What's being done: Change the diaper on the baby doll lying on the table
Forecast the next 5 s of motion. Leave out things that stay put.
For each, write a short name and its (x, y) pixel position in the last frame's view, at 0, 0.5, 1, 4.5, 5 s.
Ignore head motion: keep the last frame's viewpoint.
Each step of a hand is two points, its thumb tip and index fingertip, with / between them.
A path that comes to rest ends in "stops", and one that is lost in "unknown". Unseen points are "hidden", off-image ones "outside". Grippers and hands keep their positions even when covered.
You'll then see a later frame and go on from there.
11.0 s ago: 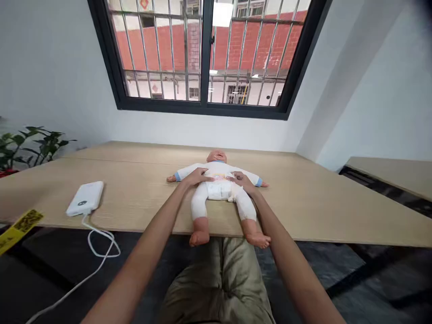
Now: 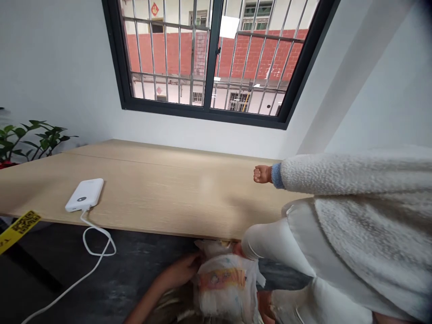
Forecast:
baby doll in white clothes: hidden hidden (278, 226) (219, 180) (219, 180)
white printed diaper: (226, 282) (227, 277) (228, 271) stops

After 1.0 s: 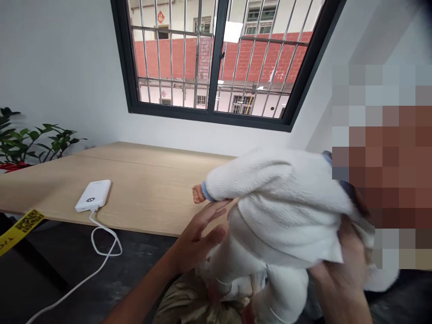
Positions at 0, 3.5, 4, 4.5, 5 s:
baby doll in white clothes: (283, 229) (223, 182) stops
right hand: (335, 210)/(297, 203) (236, 182)/(239, 183) (237, 189)/(237, 187) unknown

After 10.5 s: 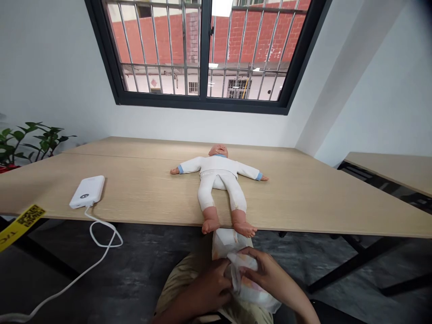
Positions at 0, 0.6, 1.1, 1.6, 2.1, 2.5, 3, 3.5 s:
white printed diaper: (241, 271) (239, 272) (238, 272) (237, 271) (236, 266) (231, 274) stops
right hand: (241, 268)/(236, 258) (245, 271)/(238, 264) (244, 272)/(240, 265) (247, 275)/(240, 264) (242, 299)/(237, 294) (243, 262)/(238, 247) (242, 260)/(244, 248) (241, 254)/(243, 249)

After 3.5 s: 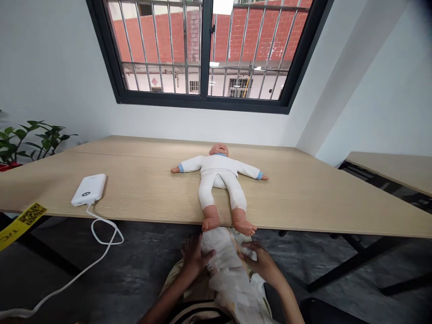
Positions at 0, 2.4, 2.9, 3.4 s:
white printed diaper: (230, 274) (238, 279) stops
right hand: (241, 252)/(243, 248) (271, 249)/(274, 249) (275, 246)/(276, 247) (268, 241)/(270, 240)

